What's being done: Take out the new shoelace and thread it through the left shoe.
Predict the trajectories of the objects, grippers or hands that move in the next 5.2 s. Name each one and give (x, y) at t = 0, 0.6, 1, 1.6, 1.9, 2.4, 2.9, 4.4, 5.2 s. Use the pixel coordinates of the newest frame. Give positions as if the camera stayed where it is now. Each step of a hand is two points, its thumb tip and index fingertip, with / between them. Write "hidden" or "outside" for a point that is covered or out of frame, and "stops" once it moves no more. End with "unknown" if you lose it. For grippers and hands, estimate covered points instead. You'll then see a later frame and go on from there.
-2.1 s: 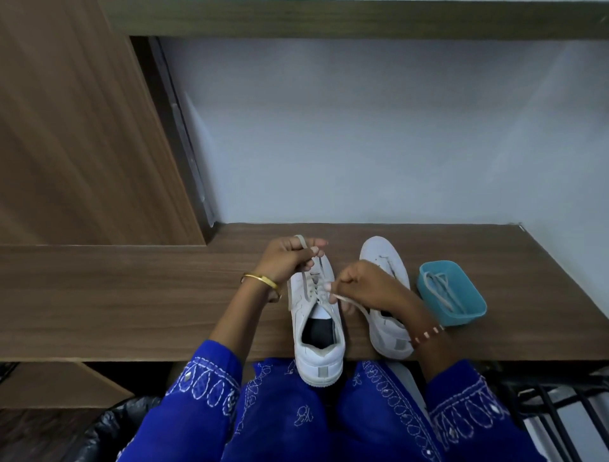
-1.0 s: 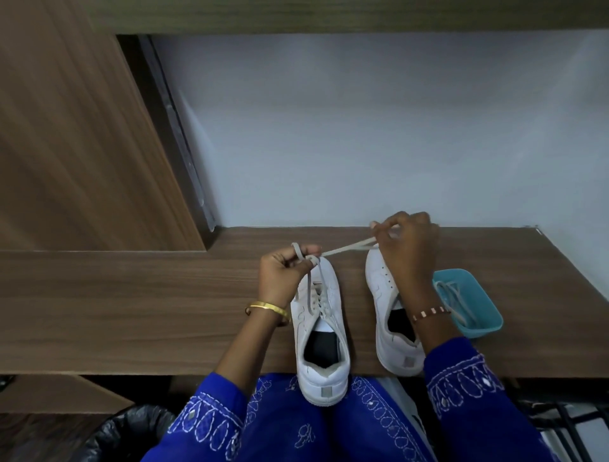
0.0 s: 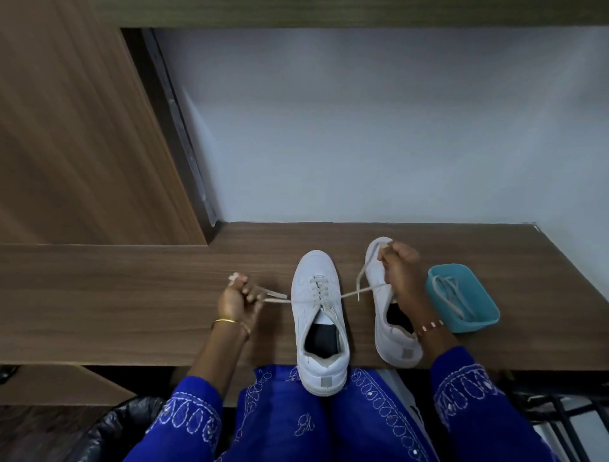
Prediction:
white shoelace: (321, 299) (323, 305) (323, 309) (323, 304) (323, 280) (321, 275) (319, 275) (322, 295) (322, 302)
left hand: (245, 278)/(244, 283) (274, 305)/(259, 303) (312, 313)/(306, 316) (290, 273)/(294, 291) (303, 250)/(313, 259) (333, 277)/(333, 284) (322, 264)/(321, 279) (314, 287)/(329, 284) (262, 309)/(267, 307)
right hand: (385, 248)/(381, 259) (368, 287)/(372, 281) (346, 308)/(344, 313) (347, 268)/(343, 288) (341, 245)/(334, 259) (311, 255)/(309, 256) (330, 260)/(329, 260) (332, 283)/(320, 274) (388, 305)/(390, 306)

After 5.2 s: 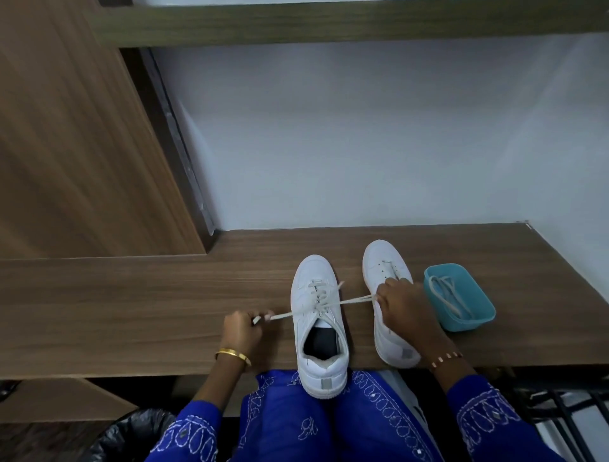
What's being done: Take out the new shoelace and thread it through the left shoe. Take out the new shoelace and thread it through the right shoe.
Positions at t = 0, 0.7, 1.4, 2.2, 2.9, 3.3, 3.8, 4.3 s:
white sneaker (left-foot): (319, 327) (318, 326) (269, 294) stops
white sneaker (right-foot): (390, 301) (390, 301) (390, 301) (393, 300) (385, 316) (377, 332) (382, 330) (382, 330)
teal plastic container: (459, 297) (459, 297) (459, 297) (459, 297) (459, 297) (459, 297) (461, 292) (446, 294)
white shoelace: (321, 306) (280, 278) stops
white shoelace: (448, 295) (448, 295) (448, 295) (448, 295) (448, 295) (448, 295) (445, 288) (443, 281)
left hand: (262, 314)/(267, 313) (304, 321)/(295, 314) (253, 299)/(246, 294) (375, 320)/(373, 302) (365, 329)/(368, 315) (361, 337)/(371, 327) (430, 312)/(434, 293) (432, 313)/(430, 292)
right hand: (385, 306)/(388, 307) (329, 329)/(340, 333) (281, 301)/(287, 307) (408, 308)/(414, 302) (395, 337)/(403, 314) (390, 346)/(394, 328) (450, 304)/(452, 299) (452, 291)/(454, 292)

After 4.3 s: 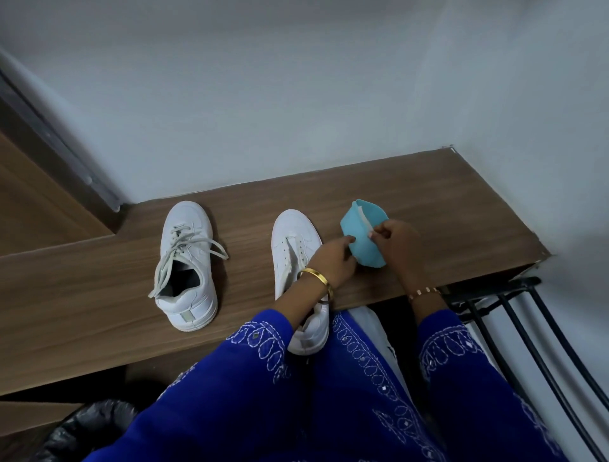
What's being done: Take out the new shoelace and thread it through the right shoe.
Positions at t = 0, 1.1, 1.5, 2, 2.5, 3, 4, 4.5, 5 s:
teal plastic container: (366, 233) (361, 245) stops
white shoelace: (365, 220) (328, 158) (303, 150) (272, 66) outside (190, 28) outside outside (195, 21)
left hand: (352, 255)/(351, 234) (341, 197)/(355, 218) (289, 156)/(303, 156) (248, 89)/(258, 92) outside outside/(194, 5) outside outside outside
right hand: (371, 230)/(375, 230) (335, 114)/(330, 114) (319, 123)/(317, 125) outside/(267, 9) outside outside outside (255, 24)/(265, 68) (284, 103)/(280, 125)

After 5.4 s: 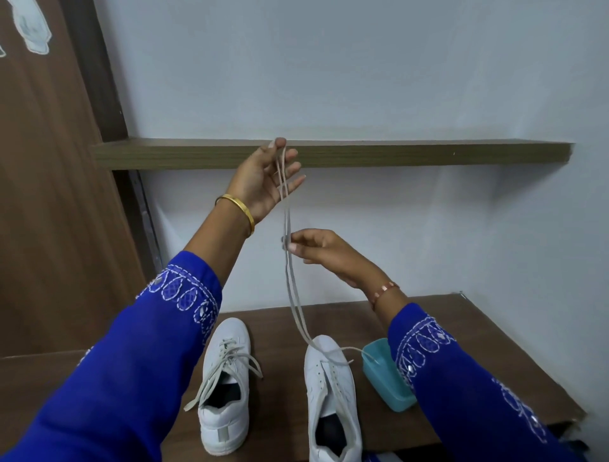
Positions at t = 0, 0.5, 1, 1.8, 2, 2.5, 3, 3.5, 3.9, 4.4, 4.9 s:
white shoelace: (288, 243) (308, 245) (322, 264) (302, 327) (307, 334) (314, 343) (320, 345) (321, 341) (323, 330) (321, 334) (319, 335)
left hand: (277, 145)/(286, 144) (289, 210)/(309, 227) (308, 289)/(311, 276) (296, 325)/(305, 322) (296, 329)/(305, 324) (309, 354)/(323, 358) (326, 368)/(330, 372) (320, 366)/(324, 369) (297, 322)/(301, 323) (302, 370)/(305, 364) (322, 369)/(327, 373)
right hand: (289, 246)/(281, 243) (302, 201)/(291, 214) (344, 179)/(332, 183) (324, 313)/(335, 321) (301, 359)/(309, 365) (314, 346)/(325, 351) (321, 348)/(328, 360) (344, 358)/(345, 364) (355, 327)/(355, 321) (341, 366)/(345, 369) (340, 360)/(344, 364)

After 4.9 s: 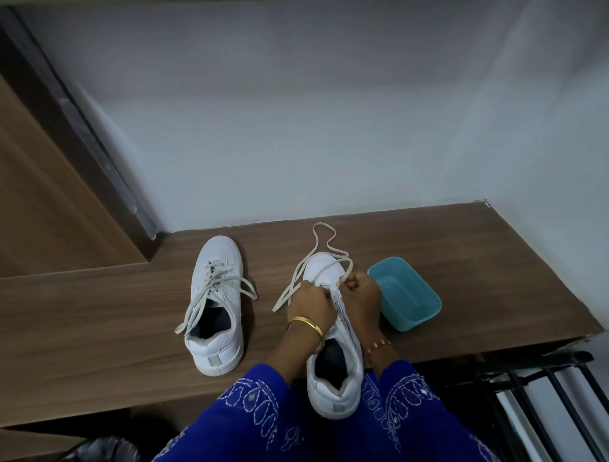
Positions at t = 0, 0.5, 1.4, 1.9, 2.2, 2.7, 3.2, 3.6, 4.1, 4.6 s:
white shoelace: (319, 257) (320, 256) (320, 255) (324, 254) (321, 257) (321, 261) (348, 274) (340, 281) (332, 271) (354, 273)
left hand: (322, 294)/(328, 296) (329, 298)/(331, 296) (324, 286)/(320, 290) (331, 288)/(336, 295) (330, 312)/(331, 315) (333, 320)/(327, 296) (331, 325)/(329, 301) (332, 342)/(323, 297) (330, 341)/(321, 297) (330, 343)/(326, 299)
right hand: (343, 283)/(347, 289) (341, 285)/(350, 291) (345, 297)/(341, 289) (341, 308)/(347, 275) (341, 313)/(328, 294) (347, 300)/(340, 298) (448, 190)/(439, 189) (378, 353)/(391, 351) (344, 292)/(344, 300) (389, 221)/(393, 243)

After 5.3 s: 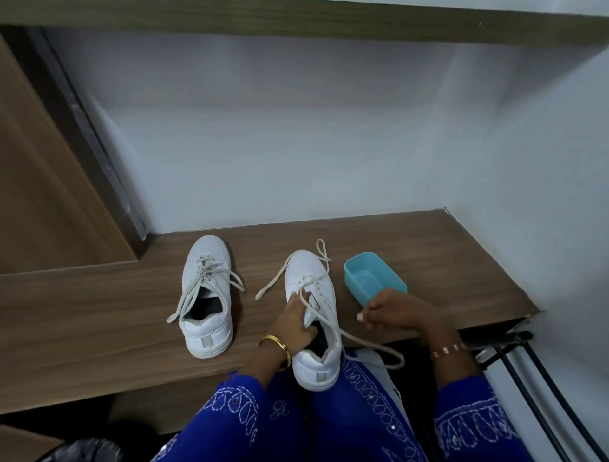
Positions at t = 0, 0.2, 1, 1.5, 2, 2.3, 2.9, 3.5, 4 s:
white shoelace: (322, 300) (322, 300) (315, 277) (304, 254) (287, 257) (276, 256) (277, 246) (290, 233) (275, 266)
left hand: (313, 326)/(308, 284) (314, 322)/(304, 285) (296, 299)/(302, 287) (303, 268)/(309, 249) (270, 232)/(277, 235) (258, 237)/(271, 241) (266, 226)/(277, 227) (286, 276)/(299, 287) (245, 227)/(262, 226)
right hand: (355, 313)/(364, 326) (342, 313)/(347, 320) (315, 273)/(322, 273) (292, 224)/(293, 228) (295, 216)/(296, 220) (278, 280)/(282, 283) (265, 267)/(265, 255) (293, 195)/(284, 200) (271, 306)/(268, 299)

